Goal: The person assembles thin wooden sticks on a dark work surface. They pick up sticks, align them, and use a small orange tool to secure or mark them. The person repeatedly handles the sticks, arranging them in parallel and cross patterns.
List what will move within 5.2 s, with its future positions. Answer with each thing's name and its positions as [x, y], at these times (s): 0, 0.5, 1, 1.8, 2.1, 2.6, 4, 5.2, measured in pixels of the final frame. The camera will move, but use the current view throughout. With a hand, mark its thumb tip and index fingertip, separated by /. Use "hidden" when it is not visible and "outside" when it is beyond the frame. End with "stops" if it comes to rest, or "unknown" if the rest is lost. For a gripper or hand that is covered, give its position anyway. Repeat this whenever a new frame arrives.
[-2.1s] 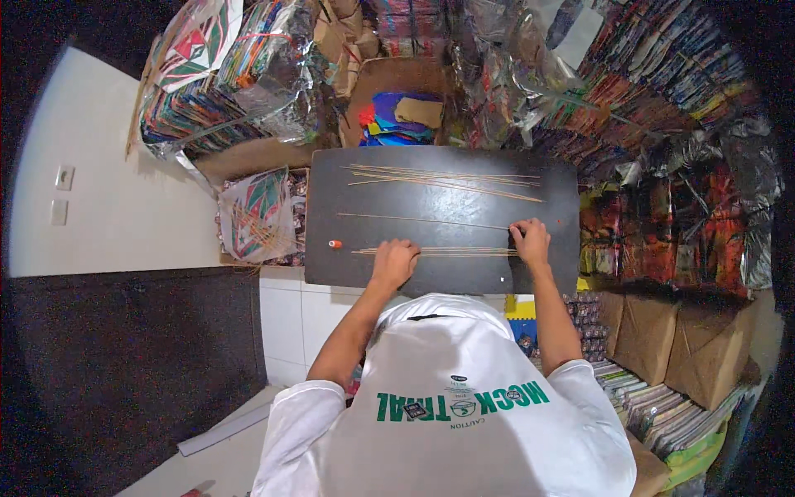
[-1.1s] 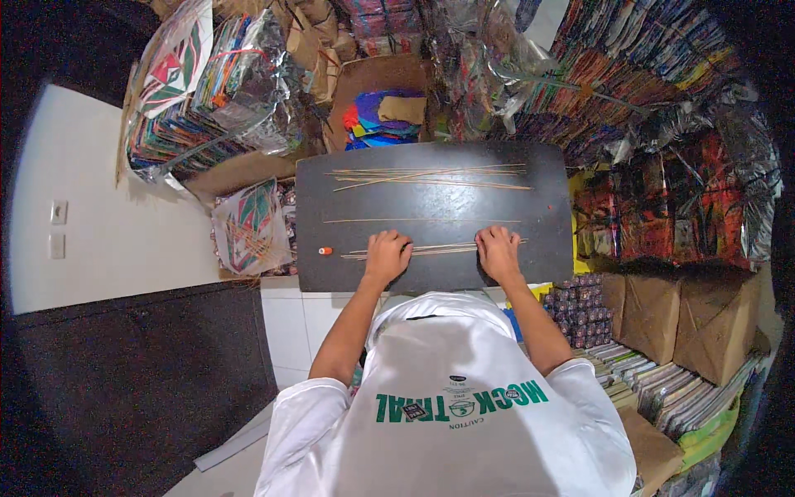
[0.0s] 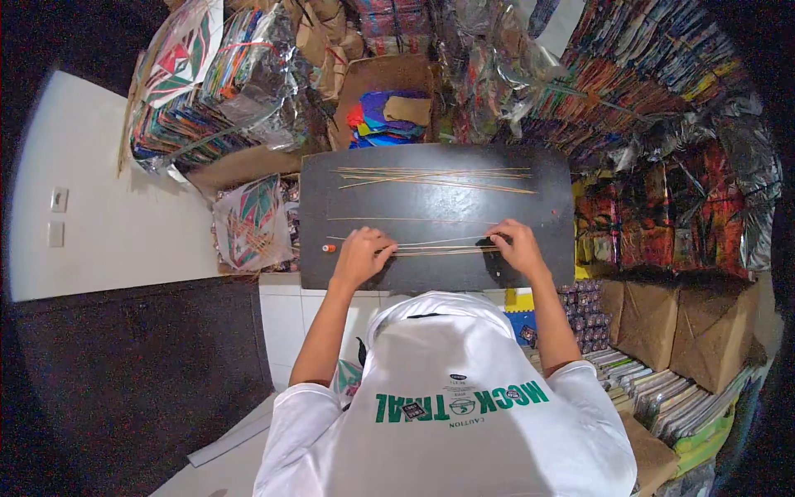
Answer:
long thin bamboo stick: [427, 220] [427, 220] [427, 220] [422, 212] [396, 201] [367, 218] [340, 269] [344, 270]
shorter thin bamboo stick: [425, 242] [404, 258] [396, 276] [368, 272] [364, 271] [360, 273] [329, 291] [331, 291]
left hand: [393, 247]/[391, 244] [409, 261]/[409, 256] [400, 277]/[402, 272] [369, 274]/[373, 268] [364, 273]/[367, 264] [364, 270]/[368, 262] [335, 279]/[336, 274] [336, 282]/[335, 275]
right hand: [493, 237]/[489, 233] [463, 247]/[460, 243] [451, 251]/[445, 247] [461, 223]/[461, 218] [434, 221]/[431, 215] [381, 233]/[377, 236] [354, 276]/[350, 269] [358, 277]/[353, 271]

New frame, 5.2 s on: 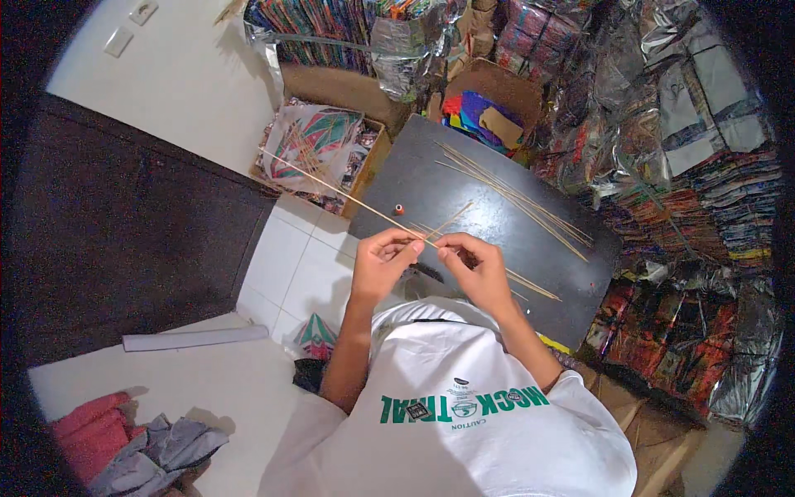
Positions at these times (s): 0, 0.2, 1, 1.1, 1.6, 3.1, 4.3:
long thin bamboo stick: [424, 239] [421, 239] [320, 237] [300, 239] [315, 217] [498, 223] [508, 224]
shorter thin bamboo stick: [407, 252] [405, 252] [320, 254] [303, 259] [314, 233] [456, 216] [463, 214]
orange thread spool: [399, 210] [399, 210] [399, 210] [399, 210] [423, 205] [563, 296] [534, 264]
left hand: [419, 246]/[420, 239] [417, 246]/[418, 240] [320, 241]/[325, 240] [302, 242]/[307, 241] [315, 221]/[319, 220] [494, 219]/[492, 214] [518, 269]/[522, 259]
right hand: [443, 253]/[439, 245] [440, 253]/[436, 246] [427, 232]/[424, 230] [422, 224]/[418, 218] [425, 211]/[425, 200] [558, 299]/[562, 292] [525, 279]/[530, 268]

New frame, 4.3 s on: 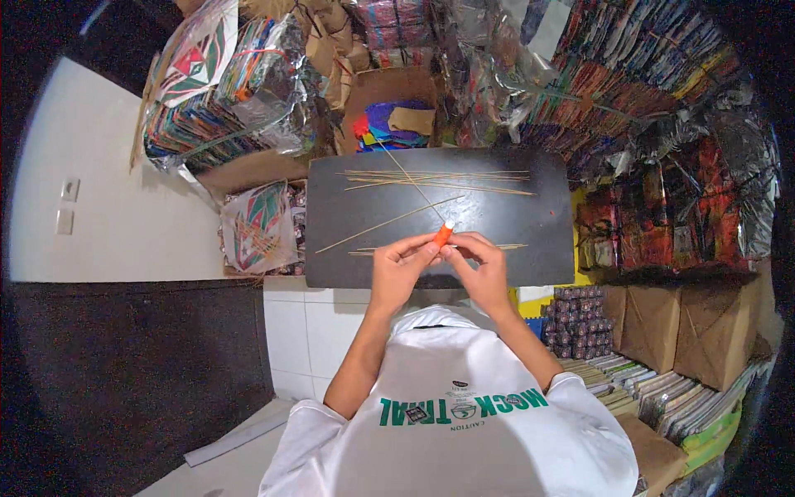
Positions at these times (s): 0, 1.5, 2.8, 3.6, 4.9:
orange thread spool: [443, 234] [272, 257] [373, 301] [318, 301] [395, 309]
length of fine orange thread: hidden [373, 266] [434, 295] [408, 307] hidden
left hand: [434, 246]/[437, 234] [267, 259]/[269, 252] [370, 304]/[370, 292] [318, 304]/[316, 292] [391, 308]/[394, 296]
right hand: [445, 251]/[447, 239] [517, 282]/[516, 284] [483, 310]/[475, 294] [492, 311]/[489, 306] [449, 309]/[440, 288]

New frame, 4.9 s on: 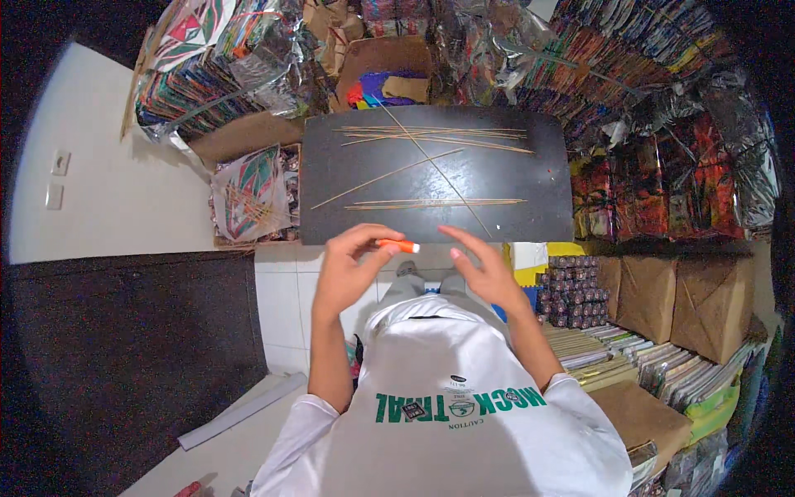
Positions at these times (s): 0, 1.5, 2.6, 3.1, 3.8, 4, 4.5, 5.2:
orange thread spool: [399, 246] [418, 243] [419, 229] [418, 230] [420, 203] [398, 189] [336, 157] [339, 168]
left hand: [393, 249]/[397, 236] [419, 250]/[421, 238] [426, 233]/[418, 232] [424, 233]/[414, 236] [425, 212]/[416, 216] [406, 197]/[398, 207] [340, 165]/[341, 164] [335, 186]/[319, 170]
right hand: [453, 253]/[443, 233] [446, 264]/[446, 268] [436, 238]/[428, 226] [428, 248]/[440, 251] [430, 222]/[450, 237] [455, 200]/[475, 220] [443, 206]/[468, 223] [443, 214]/[462, 225]

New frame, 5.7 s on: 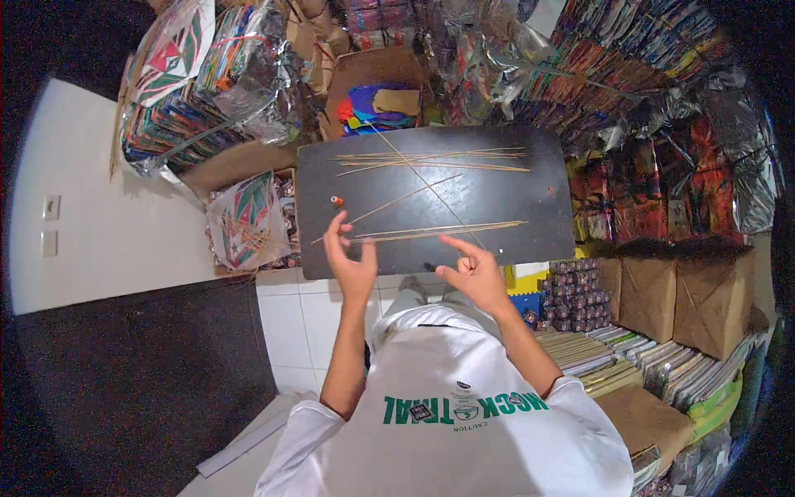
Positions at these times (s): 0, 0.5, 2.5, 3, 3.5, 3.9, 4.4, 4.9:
length of fine orange thread: hidden hidden hidden [417, 286] [428, 280] [399, 281] [358, 282] [416, 283]
left hand: [369, 242]/[345, 213] [439, 296]/[454, 283] [411, 317]/[409, 284] [327, 289]/[343, 288] [326, 288]/[340, 285] [447, 296]/[452, 295] [220, 297]/[228, 284] [291, 295]/[303, 291]
right hand: [440, 273]/[442, 239] [435, 313]/[426, 276] [465, 311]/[470, 309] [484, 286]/[483, 287] [507, 284]/[503, 273] [459, 294]/[441, 282] [490, 279]/[483, 281] [525, 281]/[520, 269]

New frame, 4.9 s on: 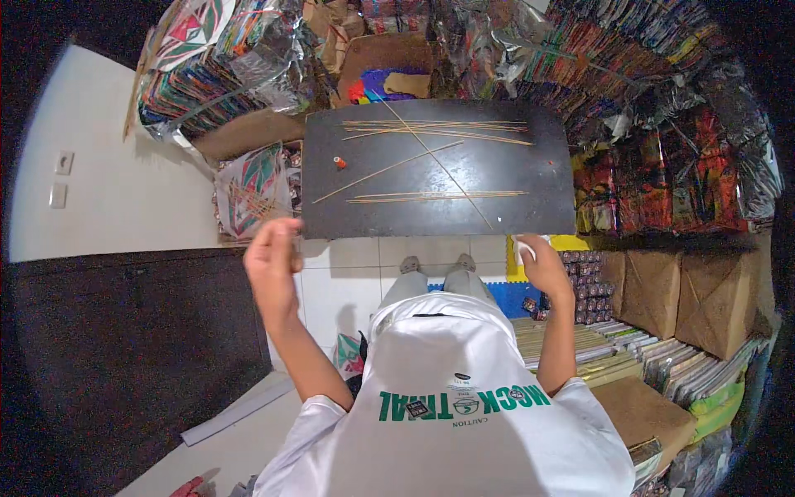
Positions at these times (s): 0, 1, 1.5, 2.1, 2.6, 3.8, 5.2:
length of fine orange thread: [407, 231] [428, 241] [430, 242] [437, 243] [451, 246] [437, 212] [454, 225]
left hand: [281, 226]/[294, 225] [422, 242]/[419, 245] [424, 246]/[422, 244] [430, 245]/[428, 244] [446, 247]/[442, 243] [332, 163]/[334, 169] [412, 214]/[406, 215]
right hand: [522, 247]/[518, 236] [436, 244]/[438, 237] [439, 249]/[441, 242] [443, 246]/[446, 241] [453, 247]/[457, 245] [542, 258]/[542, 259] [496, 241]/[496, 243]

